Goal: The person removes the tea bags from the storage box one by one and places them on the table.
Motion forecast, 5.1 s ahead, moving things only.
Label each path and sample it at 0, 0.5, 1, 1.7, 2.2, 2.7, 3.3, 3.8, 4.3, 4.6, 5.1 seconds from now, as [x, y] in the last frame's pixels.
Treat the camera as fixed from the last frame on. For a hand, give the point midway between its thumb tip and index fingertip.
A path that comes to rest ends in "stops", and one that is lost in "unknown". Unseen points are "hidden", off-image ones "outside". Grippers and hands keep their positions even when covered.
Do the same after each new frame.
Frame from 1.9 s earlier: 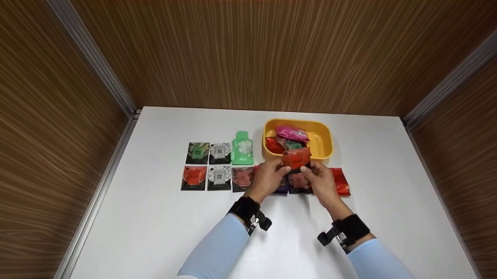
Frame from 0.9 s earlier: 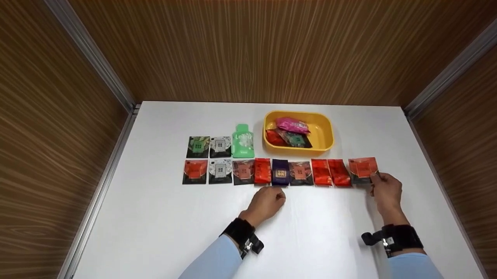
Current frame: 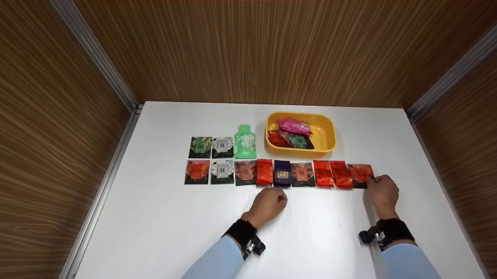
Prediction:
pink foil tea packet: [294, 126] [294, 126] [294, 126] [294, 126] [294, 126] [289, 125] [290, 121] [283, 137] [277, 163] [266, 173] [206, 192]
left hand: [288, 200] [288, 200] [289, 193] [290, 139] [300, 144] [297, 148] [288, 127] [284, 141] [279, 161] [267, 168] [207, 188]
right hand: [374, 179] [378, 179] [363, 162] [312, 131] [306, 125] [305, 129] [298, 125] [288, 147] [284, 168] [274, 178] [280, 184]

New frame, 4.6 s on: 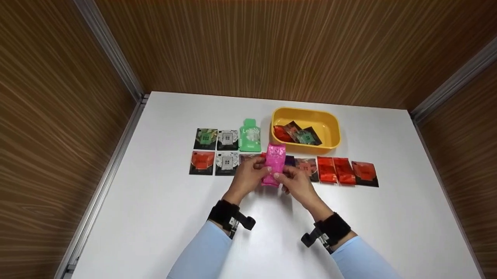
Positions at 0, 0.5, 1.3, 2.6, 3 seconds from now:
pink foil tea packet: [274, 164] [212, 181] [219, 190] [228, 189] [228, 189]
left hand: [273, 161] [211, 179] [216, 187] [222, 179] [253, 150]
right hand: [279, 171] [285, 178] [291, 182] [300, 170] [312, 143]

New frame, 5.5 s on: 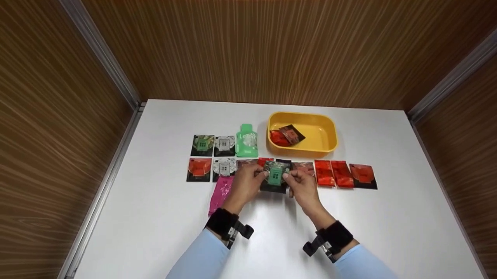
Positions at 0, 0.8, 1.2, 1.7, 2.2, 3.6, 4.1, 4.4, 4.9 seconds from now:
green and black square tea bag: [275, 176] [252, 200] stops
brown and black square tea bag: [291, 135] [291, 135] [291, 135] [291, 135] [291, 135] [288, 132] [291, 121] [290, 132] [283, 156]
left hand: [271, 172] [244, 186] [243, 191] [250, 179] [277, 145] [290, 147] [292, 133] [293, 134] [281, 153]
right hand: [289, 175] [290, 186] [293, 186] [299, 171] [307, 134] [296, 137] [302, 122] [292, 134] [295, 155]

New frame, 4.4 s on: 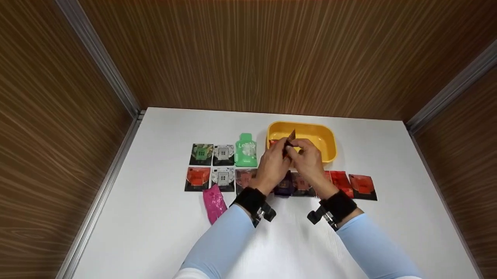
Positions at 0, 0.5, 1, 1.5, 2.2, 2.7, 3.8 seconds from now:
brown and black square tea bag: [290, 142] [282, 167] [274, 201] [276, 211] stops
left hand: [293, 144] [280, 163] [267, 189] [257, 217] [263, 203] [274, 166] [282, 150]
right hand: [292, 145] [294, 165] [287, 200] [289, 210] [294, 199] [301, 162] [284, 145]

